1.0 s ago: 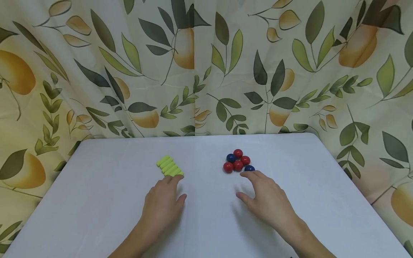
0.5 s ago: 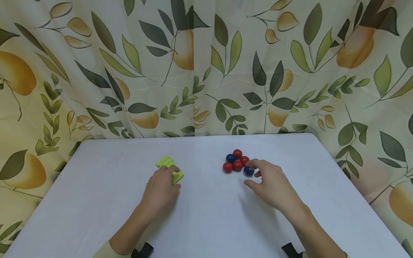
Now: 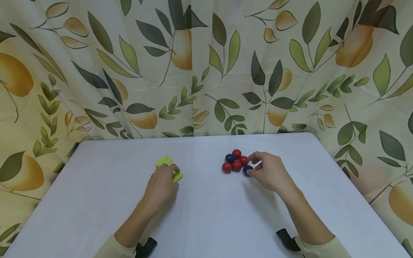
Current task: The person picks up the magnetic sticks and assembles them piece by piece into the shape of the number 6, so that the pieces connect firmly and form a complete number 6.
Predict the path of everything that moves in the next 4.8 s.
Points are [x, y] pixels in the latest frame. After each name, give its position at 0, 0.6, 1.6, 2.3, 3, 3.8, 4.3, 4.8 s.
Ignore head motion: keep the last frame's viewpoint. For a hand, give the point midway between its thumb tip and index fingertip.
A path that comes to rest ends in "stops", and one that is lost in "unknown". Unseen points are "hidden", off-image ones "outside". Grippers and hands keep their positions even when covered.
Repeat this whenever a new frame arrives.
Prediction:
lime green magnetic stick: [177, 178] [178, 179] [178, 182] [186, 185] [201, 194] [205, 190] [206, 181] [208, 180]
blue magnetic ball: [248, 171] [248, 170] [248, 171] [248, 172] [244, 178] [232, 186] [225, 180] [224, 179]
left hand: [184, 178] [182, 179] [184, 183] [191, 186] [206, 195] [210, 190] [213, 181] [213, 179]
right hand: [254, 166] [256, 169] [255, 170] [254, 171] [251, 178] [239, 184] [233, 180] [232, 178]

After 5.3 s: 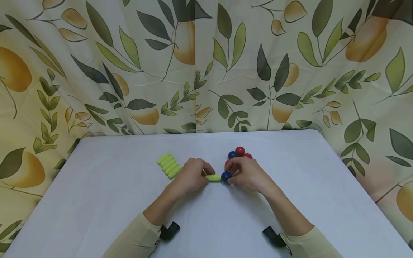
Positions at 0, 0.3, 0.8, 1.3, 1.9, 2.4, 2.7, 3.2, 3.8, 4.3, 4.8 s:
red magnetic ball: [228, 164] [228, 164] [228, 164] [228, 164] [228, 164] [228, 164] [228, 164] [230, 164] [228, 164] [224, 164] [214, 167]
left hand: [218, 178] [219, 178] [219, 178] [218, 178] [217, 176] [222, 168] [227, 164] [236, 164] [235, 165] [231, 163] [223, 166]

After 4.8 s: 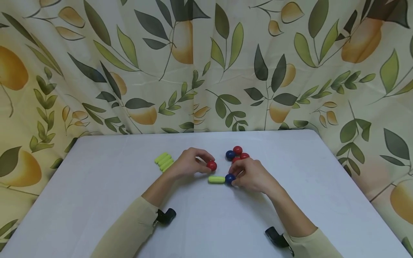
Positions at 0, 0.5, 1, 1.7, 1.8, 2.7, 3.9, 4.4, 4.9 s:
red magnetic ball: [212, 166] [201, 173] [200, 177] stops
left hand: [220, 165] [209, 172] [209, 177] [211, 178] [211, 178] [204, 173] [182, 170] [183, 174] [184, 174]

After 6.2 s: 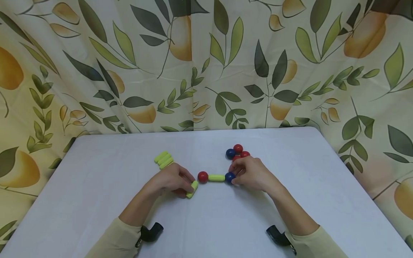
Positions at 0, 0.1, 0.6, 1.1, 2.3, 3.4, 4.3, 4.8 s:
lime green magnetic stick: [192, 189] [194, 190] [199, 191] [201, 192] stops
left hand: [201, 188] [203, 188] [206, 190] [207, 189] [207, 190] [216, 158] [235, 154] [237, 155]

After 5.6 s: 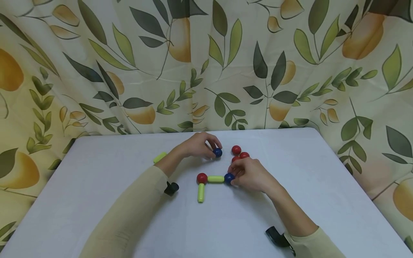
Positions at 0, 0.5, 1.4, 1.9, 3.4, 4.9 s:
blue magnetic ball: [217, 153] [209, 153] [196, 175] [195, 194] [198, 206] [198, 207]
left hand: [225, 153] [217, 154] [204, 176] [203, 194] [207, 207] [208, 191]

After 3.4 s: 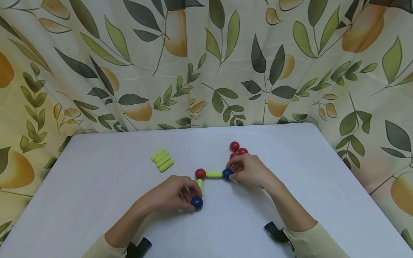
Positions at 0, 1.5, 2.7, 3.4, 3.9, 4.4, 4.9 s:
left hand: [205, 203] [207, 187] [209, 189] [207, 190] [206, 188] [204, 186] [202, 192]

